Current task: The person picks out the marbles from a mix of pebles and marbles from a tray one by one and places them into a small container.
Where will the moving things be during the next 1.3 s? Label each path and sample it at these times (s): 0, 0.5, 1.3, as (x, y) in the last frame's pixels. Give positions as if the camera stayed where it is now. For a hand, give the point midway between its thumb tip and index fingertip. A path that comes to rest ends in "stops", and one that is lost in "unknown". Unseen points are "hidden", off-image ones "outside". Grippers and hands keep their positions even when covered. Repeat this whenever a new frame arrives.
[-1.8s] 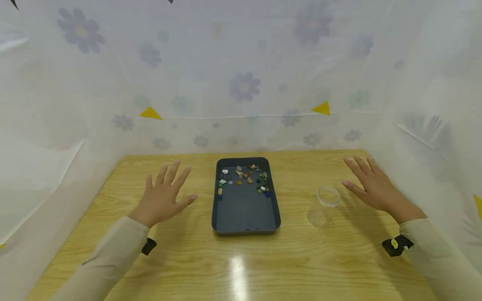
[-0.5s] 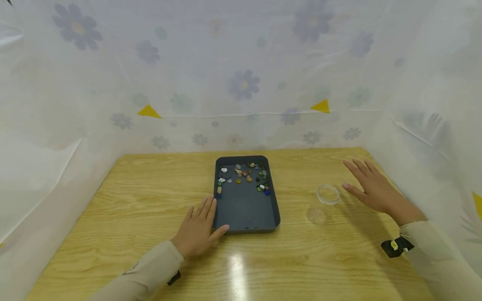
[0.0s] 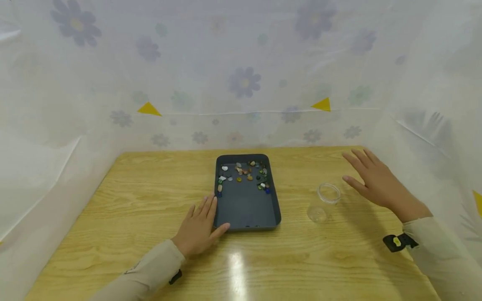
right hand: (345, 167) (296, 159) (228, 187)

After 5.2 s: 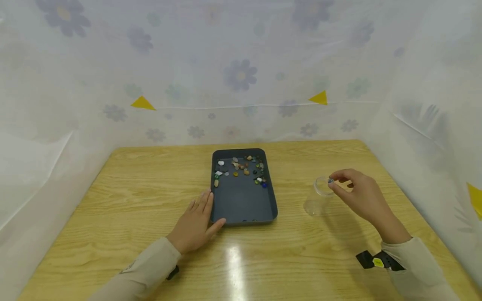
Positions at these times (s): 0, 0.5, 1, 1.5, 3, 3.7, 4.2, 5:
light blue glass marble: (331, 181) (330, 183) (329, 185) (322, 206) stops
right hand: (332, 182) (330, 186) (330, 187) (328, 184) (271, 176) (265, 183) stops

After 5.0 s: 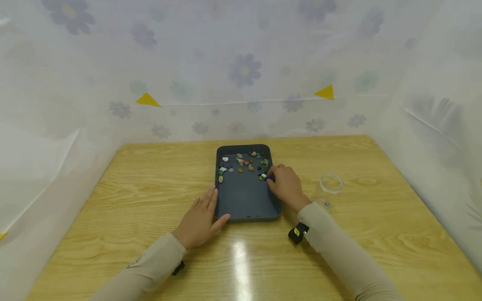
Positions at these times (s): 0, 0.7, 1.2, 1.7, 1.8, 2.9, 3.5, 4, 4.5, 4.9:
dark blue marble: (270, 177) (277, 166) (300, 163) (329, 176) (332, 178) (311, 201) (311, 201) (311, 201) (311, 201) hidden
right hand: (270, 178) (276, 168) (301, 165) (331, 177) (334, 179) (332, 181) (332, 177) (325, 166) (287, 161) (269, 167)

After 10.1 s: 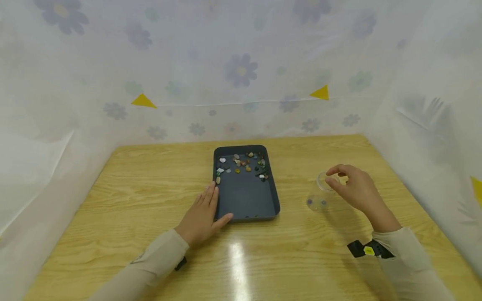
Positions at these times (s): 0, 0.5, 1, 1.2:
right hand: (328, 176) (329, 174) (304, 149) (281, 142)

